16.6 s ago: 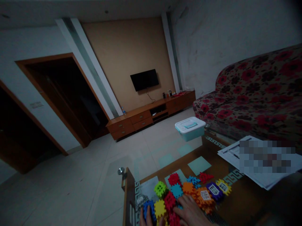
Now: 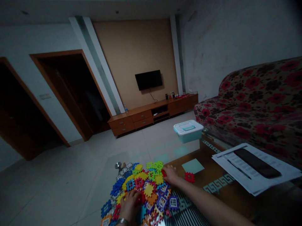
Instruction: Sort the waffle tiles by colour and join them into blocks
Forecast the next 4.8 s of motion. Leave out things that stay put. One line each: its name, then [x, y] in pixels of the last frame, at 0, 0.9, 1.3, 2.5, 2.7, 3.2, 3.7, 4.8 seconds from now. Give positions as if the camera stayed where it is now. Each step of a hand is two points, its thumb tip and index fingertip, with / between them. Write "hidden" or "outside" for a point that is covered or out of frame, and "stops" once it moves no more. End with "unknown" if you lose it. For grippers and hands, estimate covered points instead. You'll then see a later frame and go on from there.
red waffle tile: [189, 178] [189, 178] [189, 178] [189, 178] [189, 178] [193, 185] [194, 186] [178, 158]
small stack of red waffle tiles: [164, 173] [190, 176] [194, 176] [194, 177] [194, 177] [193, 178] [196, 185] [182, 158]
left hand: [135, 208]/[142, 194] [186, 196]/[186, 191] [173, 182]/[172, 176] [176, 181]/[174, 172] [188, 186]/[182, 176] [191, 195]/[188, 183] [190, 196]/[187, 178] [178, 161]/[173, 152]
right hand: [166, 179]/[162, 171] [195, 183]/[187, 173] [198, 182]/[189, 172] [196, 184]/[189, 171] [196, 183]/[189, 171] [197, 184]/[188, 173] [200, 194]/[187, 180] [186, 161]/[177, 154]

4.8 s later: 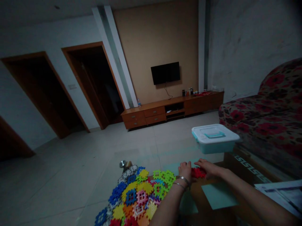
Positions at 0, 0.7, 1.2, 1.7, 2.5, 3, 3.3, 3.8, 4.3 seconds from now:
red waffle tile: hidden hidden [187, 170] [200, 168] hidden hidden hidden hidden hidden
red waffle tile: hidden hidden hidden hidden hidden [175, 193] [204, 194] [204, 196] [206, 196]
few red waffle tiles: hidden hidden hidden [132, 211] outside [130, 222] [152, 195] [193, 166] [194, 167]
left hand: [196, 179]/[190, 163] outside/[131, 215] unknown
right hand: [207, 178]/[193, 165] [139, 207]/[135, 202] [190, 179]/[181, 165] [203, 174]/[194, 164] [161, 217]/[153, 206] [179, 195]/[177, 198] [203, 191]/[196, 183] [206, 204]/[199, 190] [209, 206]/[199, 188]

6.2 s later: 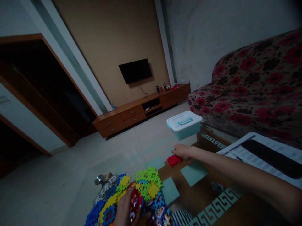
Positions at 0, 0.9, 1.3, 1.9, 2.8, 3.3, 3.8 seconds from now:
right hand: [186, 159]/[175, 155] [193, 156]/[190, 156] [194, 156]/[192, 155] [133, 202]/[129, 197] [126, 208]/[121, 200] [183, 153]/[177, 151] [182, 161]/[174, 155]

